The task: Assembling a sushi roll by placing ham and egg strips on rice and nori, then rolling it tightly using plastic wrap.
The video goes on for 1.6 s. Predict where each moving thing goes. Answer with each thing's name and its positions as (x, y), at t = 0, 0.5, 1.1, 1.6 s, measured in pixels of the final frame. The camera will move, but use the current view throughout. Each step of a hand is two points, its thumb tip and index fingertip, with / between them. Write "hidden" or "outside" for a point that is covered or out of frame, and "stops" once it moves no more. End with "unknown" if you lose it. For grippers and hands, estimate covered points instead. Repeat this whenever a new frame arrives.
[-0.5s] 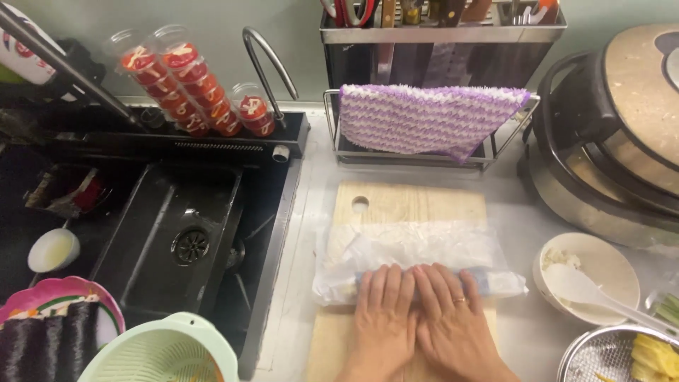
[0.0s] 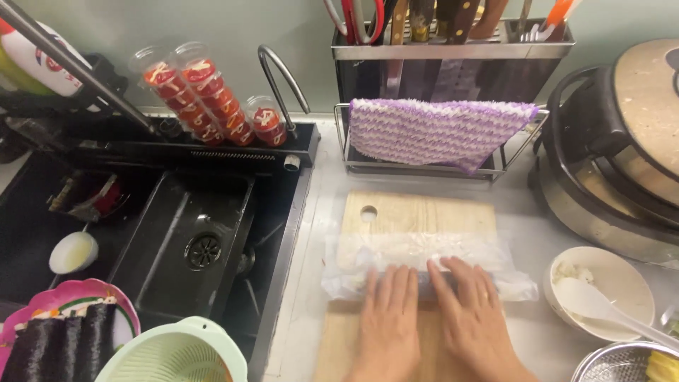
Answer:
sushi roll in plastic wrap: (426, 283) (422, 267) (428, 258) (418, 304)
left hand: (414, 315)/(413, 272) (423, 276)/(409, 250) (430, 264)/(413, 245) (422, 362)/(428, 308)
right hand: (440, 309)/(429, 267) (438, 283)/(422, 248) (441, 275)/(430, 238) (450, 294)/(449, 255)

